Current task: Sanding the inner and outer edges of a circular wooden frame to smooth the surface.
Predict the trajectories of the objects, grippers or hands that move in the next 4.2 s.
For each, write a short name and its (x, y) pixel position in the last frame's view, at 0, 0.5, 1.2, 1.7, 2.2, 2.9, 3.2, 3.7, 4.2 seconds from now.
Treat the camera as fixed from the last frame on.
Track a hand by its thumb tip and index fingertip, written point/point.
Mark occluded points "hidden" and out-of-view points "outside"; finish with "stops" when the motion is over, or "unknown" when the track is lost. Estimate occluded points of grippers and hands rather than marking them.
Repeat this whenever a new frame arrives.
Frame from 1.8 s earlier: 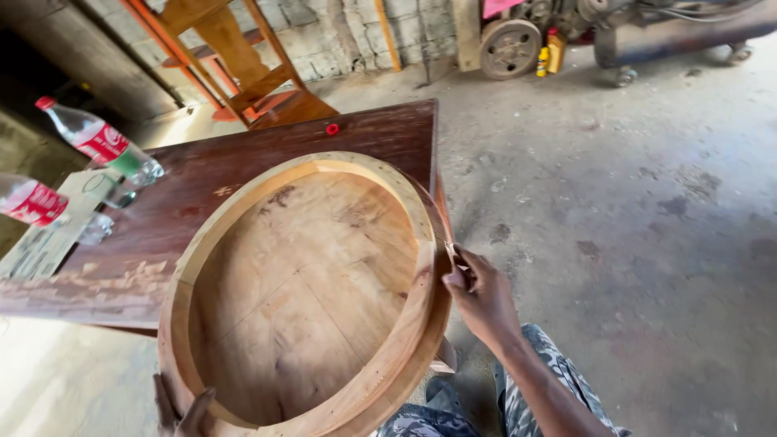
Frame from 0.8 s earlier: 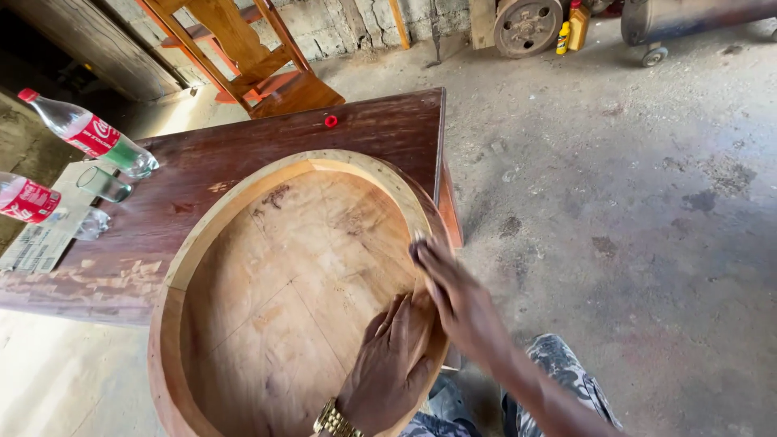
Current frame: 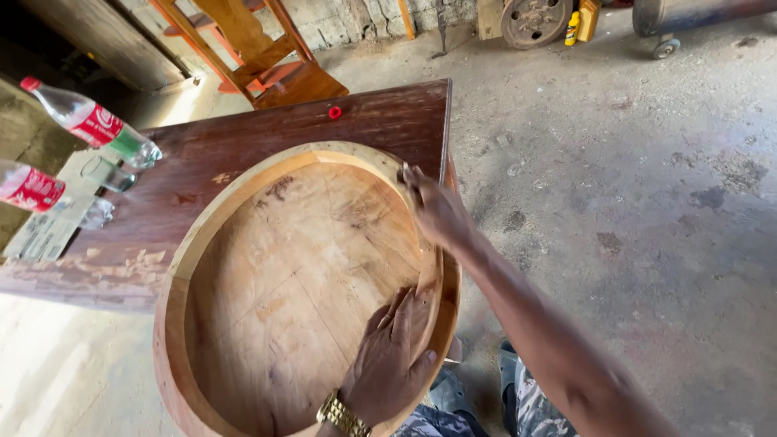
round wooden frame: (306, 295) (303, 295) (306, 293) (300, 285) (310, 282) (311, 285) (302, 277) (314, 279) (317, 278)
folded piece of sandpaper: (404, 174) (407, 186) (394, 155) (467, 222) (450, 226) (392, 164) (432, 215) (410, 185) (417, 183)
left hand: (432, 353)/(408, 289) (430, 351)/(407, 290) (433, 370)/(409, 308) (414, 363)/(391, 298) (418, 364)/(395, 300) (419, 373)/(393, 313) (412, 360)/(390, 313) (416, 364)/(391, 310) (422, 365)/(400, 304)
right hand: (410, 193)/(402, 178) (416, 214)/(409, 192) (396, 160)/(414, 193) (476, 234)/(471, 223) (465, 229)/(465, 214) (409, 174)/(406, 167) (421, 211)/(426, 215) (411, 192)/(409, 190) (415, 189)/(418, 187)

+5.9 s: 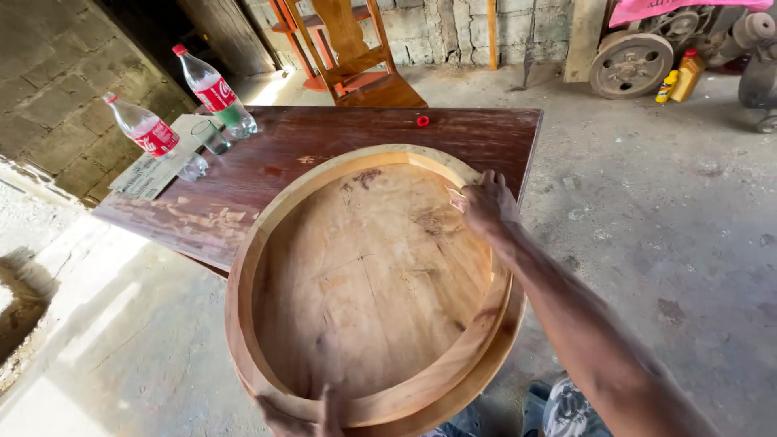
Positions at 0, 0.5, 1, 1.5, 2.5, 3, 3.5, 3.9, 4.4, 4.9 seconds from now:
round wooden frame: (374, 289) (348, 283) (376, 273) (395, 261) (376, 276) (366, 275) (369, 265) (375, 258) (366, 267) (368, 268)
folded piece of sandpaper: (459, 199) (533, 260) (511, 201) (544, 244) (519, 231) (490, 195) (474, 174) (510, 245) (461, 169) (497, 197)
right hand: (469, 208)/(468, 202) (536, 255)/(527, 257) (509, 212)/(512, 202) (539, 253)/(542, 245) (529, 243)/(521, 232) (487, 199)/(484, 190) (482, 182)/(474, 176) (513, 262)/(502, 252) (474, 192)/(459, 172) (504, 225)/(493, 209)

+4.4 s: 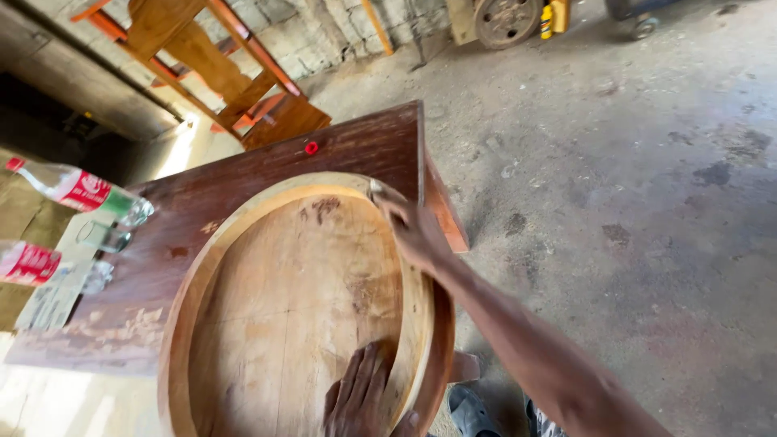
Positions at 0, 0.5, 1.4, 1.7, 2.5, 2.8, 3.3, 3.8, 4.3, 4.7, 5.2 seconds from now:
round wooden frame: (305, 322) (310, 320) (319, 310) (294, 324) (340, 275) (339, 272) (339, 268) (342, 267) (344, 259) (344, 263) (350, 254)
folded piece of sandpaper: (376, 191) (418, 212) (375, 342) (329, 414) outside outside (265, 425) outside (253, 426) (282, 429) (204, 407)
left hand: (410, 397)/(381, 347) (421, 402)/(390, 350) (331, 412)/(312, 388) (247, 433)/(223, 413) outside outside/(294, 435) (272, 433)/(253, 413) outside/(263, 436) (272, 427)/(244, 409) (288, 432)/(256, 417) (222, 409)/(203, 398)
right hand: (395, 211)/(376, 194) (431, 239)/(418, 224) (413, 371)/(381, 363) (381, 424)/(342, 429) (385, 237)/(388, 214) (387, 236)/(390, 225) (387, 225)/(395, 220) (390, 218)/(391, 219) (398, 207)/(399, 211) (400, 206)/(401, 211) (407, 196)/(409, 202)

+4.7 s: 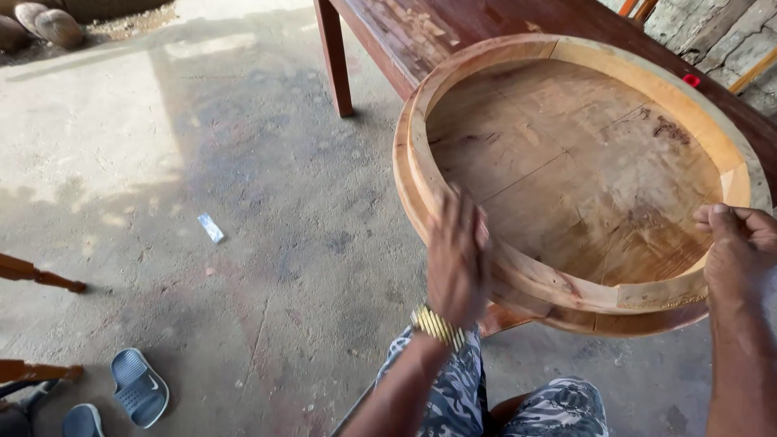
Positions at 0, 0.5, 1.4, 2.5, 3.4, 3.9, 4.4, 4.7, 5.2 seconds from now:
round wooden frame: (580, 185) (584, 185) (582, 183) hidden (592, 196) (589, 191) (585, 184) (582, 180) (578, 180)
folded piece of sandpaper: (481, 231) (429, 144) (414, 186) hidden (424, 229) (422, 264) (419, 246) (397, 151) (434, 243)
left hand: (484, 238)/(472, 199) (441, 162)/(431, 137) (432, 215)/(417, 181) (397, 130)/(396, 109) (435, 257)/(421, 219) (425, 268)/(410, 232) (421, 244)/(405, 209) (400, 167)/(392, 135) (429, 236)/(427, 210)
right hand: (717, 211)/(710, 215) (723, 212)/(712, 217) (732, 222)/(713, 225) unknown

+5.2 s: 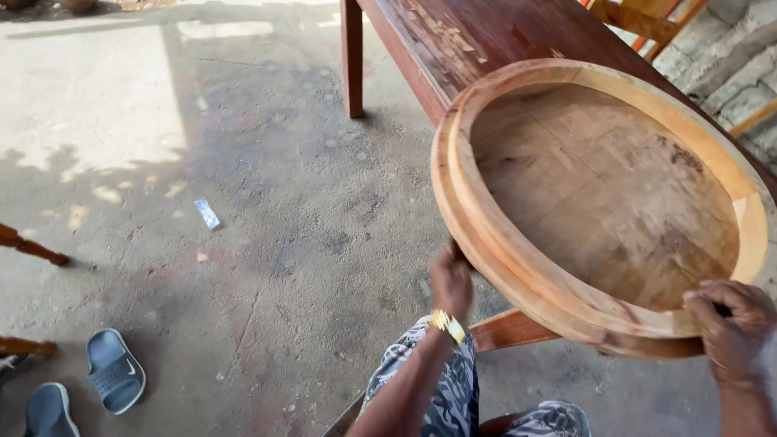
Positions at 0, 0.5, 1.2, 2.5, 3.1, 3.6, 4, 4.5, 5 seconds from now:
round wooden frame: (605, 206) (603, 205) (620, 232) (625, 232) (620, 238) (612, 224) (615, 223) (613, 223) (618, 229)
folded piece of sandpaper: (456, 251) (435, 224) (449, 178) (461, 167) (458, 159) (448, 157) (451, 147) (446, 163) (452, 168)
left hand: (453, 244)/(452, 219) (441, 235)/(431, 212) (456, 198)/(447, 168) (459, 184)/(460, 152) (457, 178)/(456, 149) (453, 185)/(447, 154) (451, 170)/(449, 144) (448, 175)/(450, 159) (449, 190)/(449, 168)
right hand: (689, 297)/(692, 304) (489, 254)/(521, 239) (532, 322)/(576, 296) (535, 323)/(579, 303) (533, 324)/(578, 291) (553, 325)/(595, 292) (557, 326)/(596, 298) (545, 322)/(590, 288) (533, 319)/(580, 291)

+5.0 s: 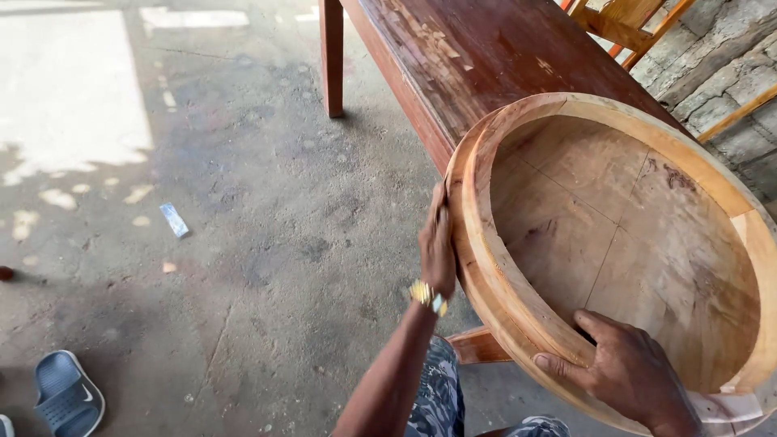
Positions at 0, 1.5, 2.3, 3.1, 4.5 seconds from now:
round wooden frame: (617, 263) (659, 279) (632, 280) (641, 278) (628, 270)
folded piece of sandpaper: (446, 194) (447, 286) (426, 194) (465, 273) (464, 183)
left hand: (443, 218)/(442, 192) (450, 282)/(447, 254) (439, 187)/(440, 185) (478, 270)/(462, 250) (465, 207)/(466, 177)
right hand: (534, 358)/(577, 323) (544, 375)/(576, 347) (576, 374)/(629, 367) (736, 341)/(775, 328) (562, 353)/(579, 301)

